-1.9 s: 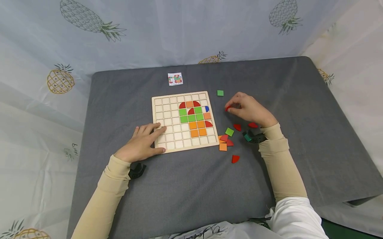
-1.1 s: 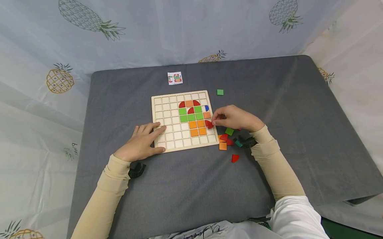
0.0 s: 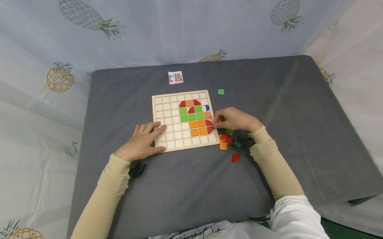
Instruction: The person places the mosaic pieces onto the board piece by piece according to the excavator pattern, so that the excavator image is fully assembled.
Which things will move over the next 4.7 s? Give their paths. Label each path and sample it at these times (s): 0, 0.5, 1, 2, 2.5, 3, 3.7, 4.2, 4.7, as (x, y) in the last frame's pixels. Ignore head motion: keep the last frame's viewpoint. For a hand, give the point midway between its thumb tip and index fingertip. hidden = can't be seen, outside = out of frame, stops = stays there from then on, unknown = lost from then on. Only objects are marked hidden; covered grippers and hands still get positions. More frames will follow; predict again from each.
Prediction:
red quarter-circle tile: (238, 127) (238, 127) (238, 120) (236, 106) (225, 102) (189, 114) (185, 128) stops
right hand: (215, 128) (220, 122) (234, 116) (238, 107) (224, 101) (189, 111) (184, 124) (186, 126) (188, 120)

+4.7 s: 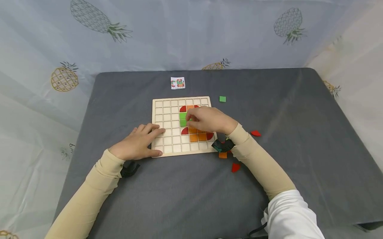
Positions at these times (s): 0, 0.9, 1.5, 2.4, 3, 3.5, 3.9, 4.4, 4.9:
red quarter-circle tile: (256, 133) (256, 133) (254, 133) (229, 119) (194, 109) (186, 128) (184, 137) stops
right hand: (187, 124) (259, 133) (254, 135) (228, 122) (194, 113) (185, 131) (185, 140) stops

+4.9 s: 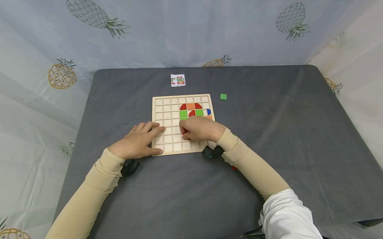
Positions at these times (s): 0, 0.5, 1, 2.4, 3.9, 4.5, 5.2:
right hand: (184, 136) (183, 135) (186, 136) (185, 133) (222, 93) (222, 95) (222, 98)

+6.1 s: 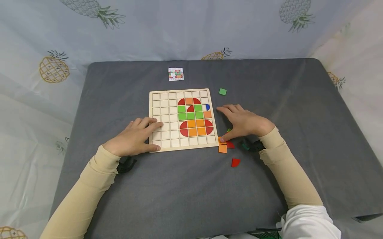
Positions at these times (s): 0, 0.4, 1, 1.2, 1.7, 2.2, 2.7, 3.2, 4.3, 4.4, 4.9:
green square tile: (223, 92) (223, 92) (223, 92) (223, 92) (223, 92) (223, 92) (223, 92) (223, 92) (221, 91) (221, 91) (213, 84)
orange square tile: (222, 141) (222, 124) (222, 114) (224, 110) (196, 94) (173, 105) (173, 110) stops
right hand: (220, 123) (222, 114) (223, 116) (223, 111) (195, 97) (172, 106) (171, 110) (171, 110) (222, 88) (222, 90) (214, 81)

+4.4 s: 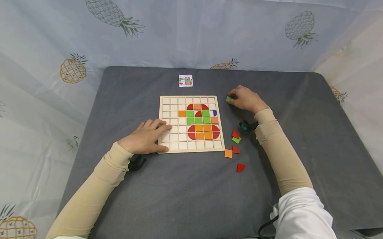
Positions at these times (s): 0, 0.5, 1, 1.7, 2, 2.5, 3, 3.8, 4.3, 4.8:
green square tile: (229, 99) (221, 92) (192, 89) (174, 108) (174, 112) stops
right hand: (229, 98) (222, 89) (191, 86) (172, 106) (172, 111) (172, 113) (175, 105) (224, 121) (236, 132) (233, 135)

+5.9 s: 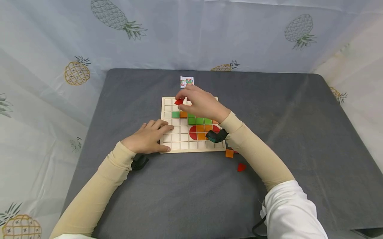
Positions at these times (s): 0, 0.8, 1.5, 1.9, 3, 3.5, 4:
red quarter-circle tile: (179, 102) (166, 113) (168, 115) stops
right hand: (177, 105) (163, 114) (165, 116) (174, 110) (237, 131) (237, 140) (237, 132)

